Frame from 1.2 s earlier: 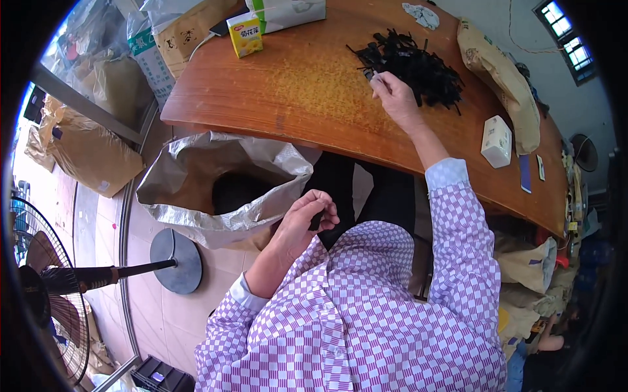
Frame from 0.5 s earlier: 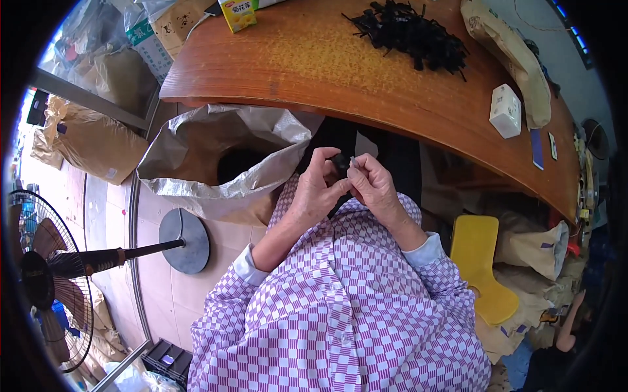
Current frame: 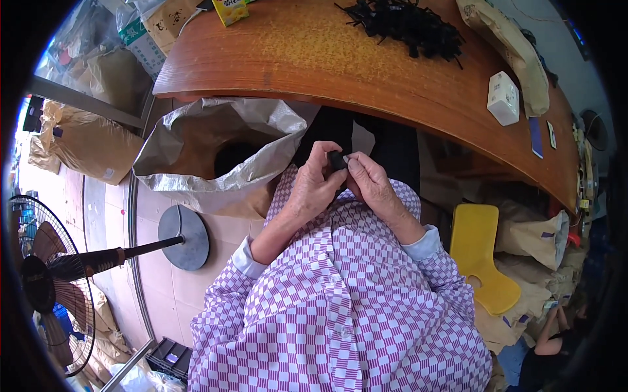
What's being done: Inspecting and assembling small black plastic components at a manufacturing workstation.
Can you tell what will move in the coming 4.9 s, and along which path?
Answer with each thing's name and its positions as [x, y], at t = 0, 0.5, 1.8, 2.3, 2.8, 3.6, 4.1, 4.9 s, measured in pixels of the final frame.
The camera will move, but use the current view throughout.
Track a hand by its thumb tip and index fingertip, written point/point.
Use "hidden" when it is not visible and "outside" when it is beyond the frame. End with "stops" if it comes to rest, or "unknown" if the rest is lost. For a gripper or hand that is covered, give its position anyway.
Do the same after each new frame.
small black plastic part: [337, 160] [335, 163] hidden [433, 165] [438, 189] [348, 144] [328, 147] hidden
small metal blade tool: [346, 159] [341, 160] hidden hidden hidden [353, 144] [333, 144] [394, 37]
left hand: [343, 173]/[338, 151] [337, 173]/[333, 150] [353, 172]/[366, 153] [430, 170]/[436, 163] [440, 196]/[440, 187] [346, 158]/[352, 131] [325, 156]/[327, 131] [255, 155]/[251, 138]
right hand: [350, 163]/[343, 169] [342, 164]/[337, 168] [359, 156]/[355, 155] [510, 273]/[506, 274] [518, 266]/[514, 258] [358, 149]/[346, 137] [334, 144]/[324, 139] [394, 39]/[400, 37]

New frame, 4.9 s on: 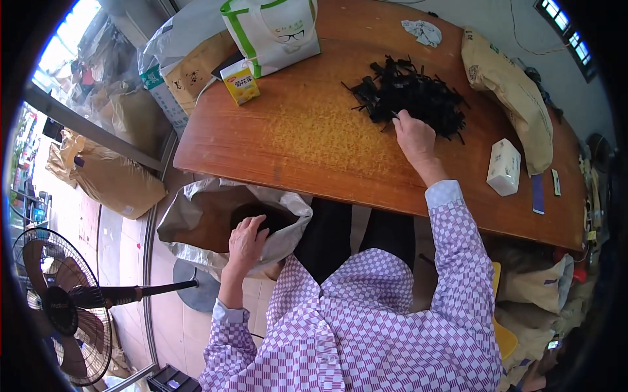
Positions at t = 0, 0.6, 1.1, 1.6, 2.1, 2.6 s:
small metal blade tool: [395, 117] [369, 178] [360, 225] [350, 235] [341, 232] hidden
small black plastic part: [389, 120] [353, 178] [347, 215] [346, 222] [338, 231] [337, 232]
left hand: [266, 233]/[263, 217] [353, 194]/[344, 159] [347, 233]/[353, 208] [338, 242]/[343, 222] [342, 239]/[336, 225] [339, 238]/[334, 223]
right hand: [396, 119]/[402, 116] [364, 183]/[364, 195] [354, 228]/[357, 238] [342, 233]/[341, 240] [343, 233]/[341, 245] [354, 235]/[348, 242]

